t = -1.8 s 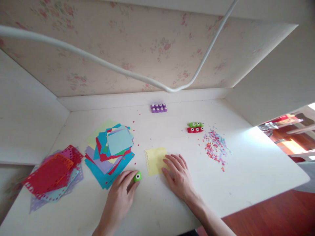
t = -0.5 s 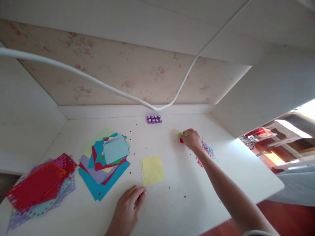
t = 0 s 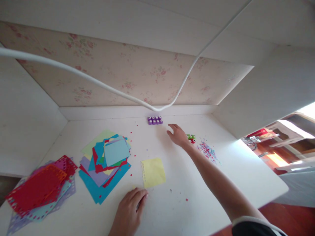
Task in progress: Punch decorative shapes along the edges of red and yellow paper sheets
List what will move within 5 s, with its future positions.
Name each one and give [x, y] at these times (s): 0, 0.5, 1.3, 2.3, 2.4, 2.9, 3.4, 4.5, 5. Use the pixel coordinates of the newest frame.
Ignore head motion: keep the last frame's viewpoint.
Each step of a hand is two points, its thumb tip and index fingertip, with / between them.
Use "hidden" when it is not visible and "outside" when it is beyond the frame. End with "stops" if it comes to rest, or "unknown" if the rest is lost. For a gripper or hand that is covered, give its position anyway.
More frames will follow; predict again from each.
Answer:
purple craft punch: [161, 122] [164, 126] [138, 189] [141, 188] [141, 187] [141, 188] [143, 188] [143, 186] [143, 186]
left hand: [146, 197]/[149, 194] [144, 195]/[149, 193] [138, 193]/[136, 179] [141, 192]/[140, 183] [141, 192]/[140, 183] [142, 193]/[141, 184] [143, 193]/[143, 183] [141, 195]/[142, 185] [141, 195]/[141, 184]
right hand: [169, 131]/[169, 124] [164, 126]/[162, 124] [153, 176]/[151, 168] [161, 171]/[162, 164] [162, 171]/[164, 163] [160, 173]/[161, 166] [158, 176]/[158, 169] [158, 183]/[153, 178] [158, 183]/[153, 178]

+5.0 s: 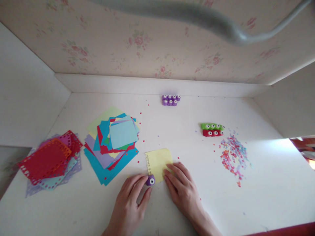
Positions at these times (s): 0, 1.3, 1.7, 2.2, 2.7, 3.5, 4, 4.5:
purple craft punch: [151, 180] [139, 183] [143, 192] [186, 159] [224, 122] stops
left hand: [148, 189]/[149, 177] [138, 185]/[139, 182] [141, 197]/[144, 187] [152, 197]/[152, 183] [147, 192]/[151, 185] [159, 142]/[164, 139] [181, 112]/[182, 104] [180, 113]/[181, 106]
right hand: [169, 178]/[164, 172] [169, 179]/[164, 174] [157, 205]/[150, 192] [192, 163]/[188, 158] [224, 120]/[227, 120] unknown

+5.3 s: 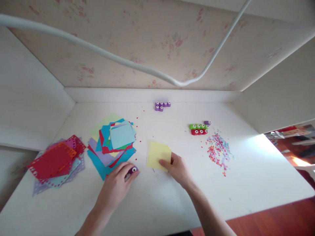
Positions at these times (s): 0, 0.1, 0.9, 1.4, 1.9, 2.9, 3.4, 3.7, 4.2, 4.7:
yellow paper square: [159, 156] [158, 159] [153, 162] [153, 164] [153, 161] [153, 163] [152, 168] [151, 170] stops
left hand: [138, 173]/[135, 168] [140, 177]/[136, 167] [138, 176]/[136, 169] [138, 176]/[137, 169] [137, 176]/[137, 168] [138, 175]/[138, 167] [138, 176]/[138, 167] [136, 179]/[135, 169] [136, 177]/[136, 167] [136, 175]/[135, 166]
right hand: [161, 161]/[161, 160] [159, 162]/[159, 163] [156, 167]/[156, 167] [155, 170]/[154, 169] [155, 166]/[156, 168] [153, 168]/[153, 165] [161, 174]/[158, 169] [157, 175]/[151, 168] stops

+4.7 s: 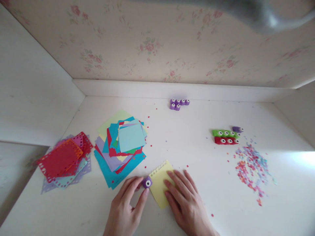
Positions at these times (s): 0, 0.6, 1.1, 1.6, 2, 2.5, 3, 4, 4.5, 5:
purple craft punch: [147, 183] [147, 182] [146, 182] [148, 181] [141, 190] [146, 199] [184, 193] [232, 128] stops
left hand: [145, 191]/[144, 179] [148, 185]/[149, 177] [150, 181]/[151, 177] [151, 178]/[149, 184] [140, 189]/[143, 187] [142, 205]/[147, 193] [155, 211]/[158, 200] stops
right hand: [171, 193]/[164, 183] [171, 193]/[164, 183] [171, 194]/[165, 183] [171, 193]/[165, 184] [172, 194]/[166, 186] [167, 214]/[161, 197] [190, 197]/[185, 190] [251, 123]/[245, 122] unknown

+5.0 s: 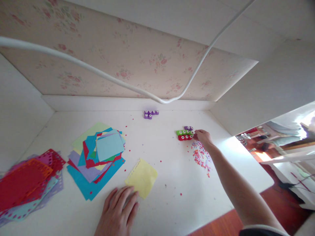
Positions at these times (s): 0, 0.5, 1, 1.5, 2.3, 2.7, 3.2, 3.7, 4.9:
yellow paper square: [141, 178] [141, 178] [141, 178] [141, 178] [141, 178] [141, 178] [141, 178] [141, 178] [156, 175]
purple craft punch: [150, 117] [150, 117] [150, 117] [150, 117] [150, 117] [150, 117] [151, 117] [144, 151] [135, 175]
left hand: [135, 204]/[139, 194] [134, 204]/[138, 194] [134, 204]/[139, 194] [134, 204]/[139, 194] [134, 203]/[139, 193] [134, 203]/[139, 194] [136, 202]/[140, 193] [142, 188]/[147, 184] [135, 179]/[135, 171]
right hand: [194, 129]/[194, 132] [196, 133]/[195, 134] [193, 139]/[190, 140] [186, 143]/[182, 144] [183, 141]/[181, 142] [171, 137]/[169, 139] [150, 119]/[149, 116] [146, 150]/[144, 146] [162, 165]/[163, 159]

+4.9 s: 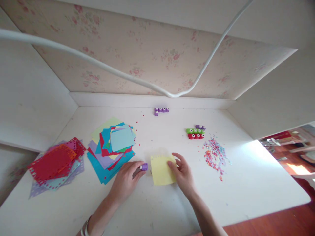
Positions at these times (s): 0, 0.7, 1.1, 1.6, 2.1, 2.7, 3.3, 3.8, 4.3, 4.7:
yellow paper square: [163, 170] [161, 172] [160, 173] [158, 173] [155, 174] stops
purple craft punch: [144, 167] [145, 167] [145, 168] [146, 169] [146, 167] [146, 166] [146, 166] [146, 167] [139, 173] [155, 163]
left hand: [144, 171]/[144, 164] [145, 171]/[145, 164] [145, 172]/[146, 164] [145, 175]/[144, 164] [143, 172]/[145, 164] [143, 172]/[144, 163] [147, 164]/[147, 165] [146, 165]/[146, 169] [137, 177]/[139, 171] [143, 180]/[143, 167]
right hand: [171, 161]/[171, 156] [167, 163]/[169, 156] [165, 164]/[166, 157] [165, 169]/[167, 156] [160, 175]/[157, 166] [161, 175]/[157, 166] [161, 176]/[157, 167] [161, 176]/[157, 168] [155, 180]/[149, 170] [160, 166]/[155, 163]

